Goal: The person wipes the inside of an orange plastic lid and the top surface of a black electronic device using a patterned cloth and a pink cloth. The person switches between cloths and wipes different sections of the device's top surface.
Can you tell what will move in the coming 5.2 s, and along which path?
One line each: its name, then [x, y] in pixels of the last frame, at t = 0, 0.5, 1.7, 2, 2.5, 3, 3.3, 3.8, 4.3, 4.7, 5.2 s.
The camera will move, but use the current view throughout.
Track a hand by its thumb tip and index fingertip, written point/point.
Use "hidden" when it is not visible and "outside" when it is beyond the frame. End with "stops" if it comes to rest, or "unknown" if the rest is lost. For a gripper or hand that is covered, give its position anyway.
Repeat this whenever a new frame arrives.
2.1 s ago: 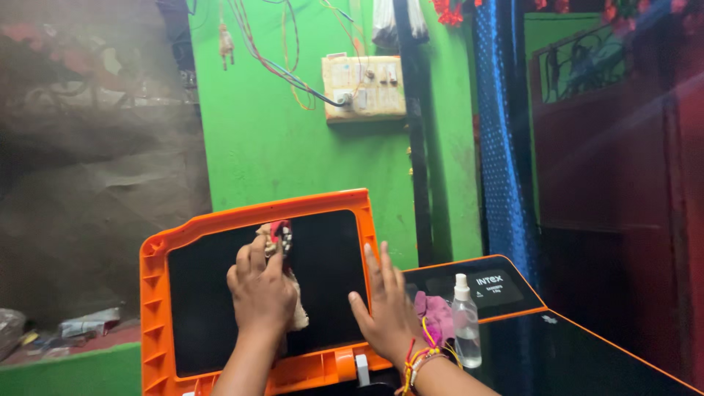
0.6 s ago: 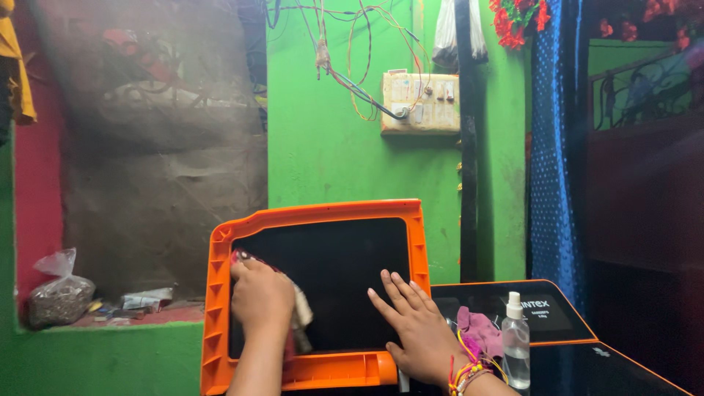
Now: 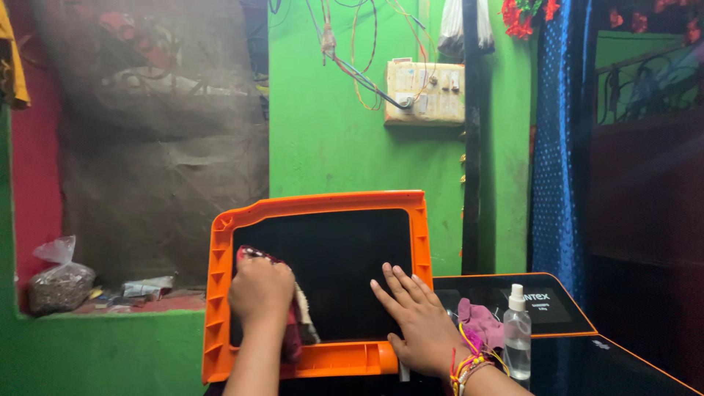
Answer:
red, beige and black patterned cloth: [290, 303] [297, 267] [296, 296] [297, 294] [294, 295] [307, 321] [299, 314] [297, 319] [297, 320] [293, 324] [283, 306]
left hand: [272, 264]/[262, 270] [290, 270]/[293, 237] [276, 252]/[265, 238] [274, 250]/[269, 232] [262, 247]/[253, 232] [290, 254]/[267, 247] [284, 256]/[249, 235] [278, 259]/[252, 233] [276, 261]/[254, 240] [251, 264]/[225, 265] [256, 262]/[244, 250]

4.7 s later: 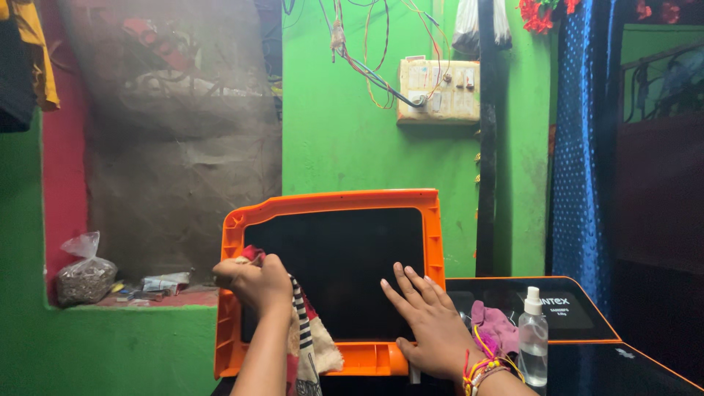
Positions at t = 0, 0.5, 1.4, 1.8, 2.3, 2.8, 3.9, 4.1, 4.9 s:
red, beige and black patterned cloth: [304, 321] [294, 303] [273, 265] [314, 279] [306, 284] [303, 339] [287, 320] [363, 321] [286, 354]
left hand: [263, 261]/[238, 261] [269, 259]/[257, 247] [281, 249]/[273, 232] [353, 276]/[358, 258] [301, 262]/[300, 228] [269, 291]/[260, 293] [303, 324]/[301, 321] [366, 335]/[363, 326] [273, 312]/[250, 292]
right hand: [399, 343]/[381, 278] [398, 343]/[381, 277] [400, 343]/[382, 280] [399, 343]/[381, 279] [398, 343]/[380, 279] [397, 341]/[379, 279] [423, 301]/[440, 271] [425, 296]/[441, 271] [430, 287]/[432, 271]

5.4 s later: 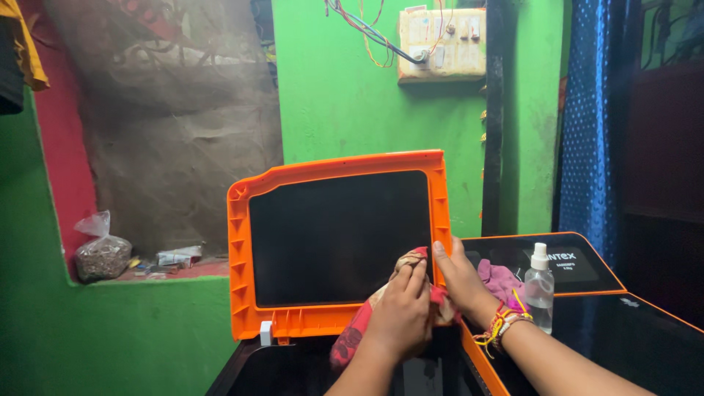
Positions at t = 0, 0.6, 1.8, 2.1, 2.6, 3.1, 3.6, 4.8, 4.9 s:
red, beige and black patterned cloth: [385, 303] [287, 273] [299, 281] [289, 229] [351, 222] [281, 235] [362, 223] [382, 218] [360, 210]
left hand: [428, 308]/[426, 279] [280, 261]/[273, 240] [285, 254]/[281, 233] [298, 227]/[276, 201] [384, 222]/[393, 195] [279, 235]/[260, 213] [404, 224]/[396, 185] [388, 222]/[398, 189] [358, 226]/[366, 189]

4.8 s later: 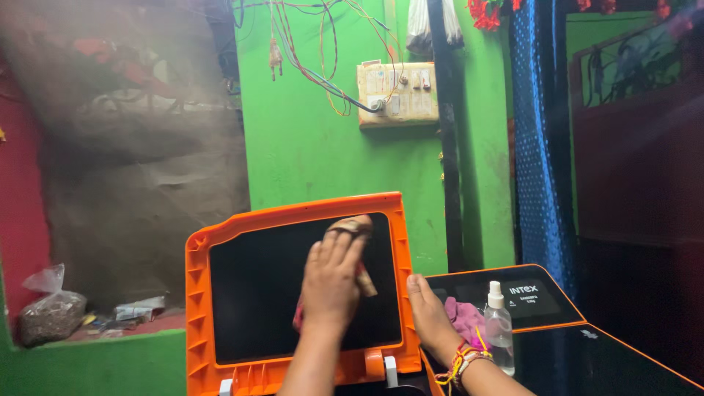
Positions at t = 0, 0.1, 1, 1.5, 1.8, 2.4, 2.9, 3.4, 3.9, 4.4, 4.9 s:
red, beige and black patterned cloth: [343, 264] [322, 256] [262, 343] [368, 345] [338, 272] [322, 276] [332, 268] [299, 283] [343, 287] [273, 275] [326, 267]
left hand: [350, 268]/[358, 235] [321, 273]/[327, 236] [288, 324]/[255, 327] [401, 318]/[399, 306] [328, 277]/[332, 250] [361, 269]/[352, 235] [375, 271]/[376, 240] [328, 274]/[309, 240] [383, 290]/[391, 258] [281, 272]/[265, 254] [369, 272]/[360, 233]
right hand: [412, 281]/[413, 273] [413, 281]/[410, 274] [412, 281]/[412, 274] [415, 279]/[408, 275] [414, 279]/[408, 273] [416, 276]/[417, 269] [413, 278]/[405, 278] [412, 277]/[403, 280] [413, 276]/[399, 285] [417, 277]/[416, 273] [413, 281]/[406, 277]

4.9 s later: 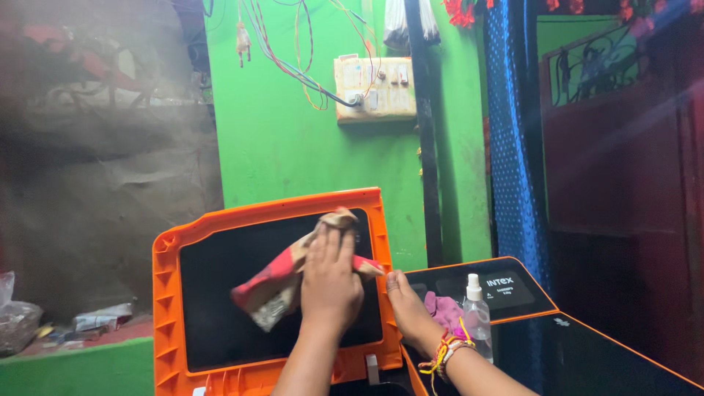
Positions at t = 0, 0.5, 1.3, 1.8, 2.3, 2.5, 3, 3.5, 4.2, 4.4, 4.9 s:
red, beige and black patterned cloth: [303, 264] [236, 257] [258, 299] [224, 311] [233, 299] [223, 305] [270, 286] [233, 269] [232, 287] [282, 289] [223, 273]
left hand: [347, 268]/[337, 229] [237, 270]/[229, 244] [220, 253]/[233, 261] [213, 290]/[180, 269] [202, 280]/[185, 277] [193, 293]/[181, 283] [321, 276]/[298, 244] [276, 259]/[231, 243] [257, 260]/[199, 254] [331, 273]/[280, 258] [255, 252]/[200, 245]

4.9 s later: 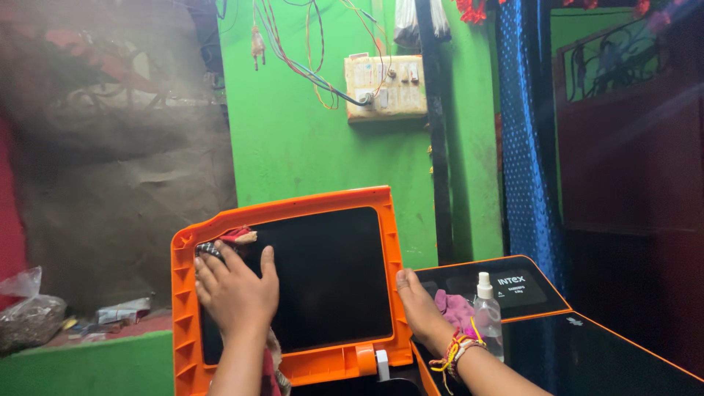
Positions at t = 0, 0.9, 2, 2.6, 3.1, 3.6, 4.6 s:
red, beige and black patterned cloth: [236, 270] [257, 264] [381, 301] [379, 292] [384, 300] [388, 317] outside
left hand: [267, 249]/[214, 242] [261, 249]/[250, 238] [396, 312]/[397, 297] [389, 230]/[388, 229] [398, 302]/[397, 307] [391, 243]/[390, 248] [389, 345]/[392, 339]

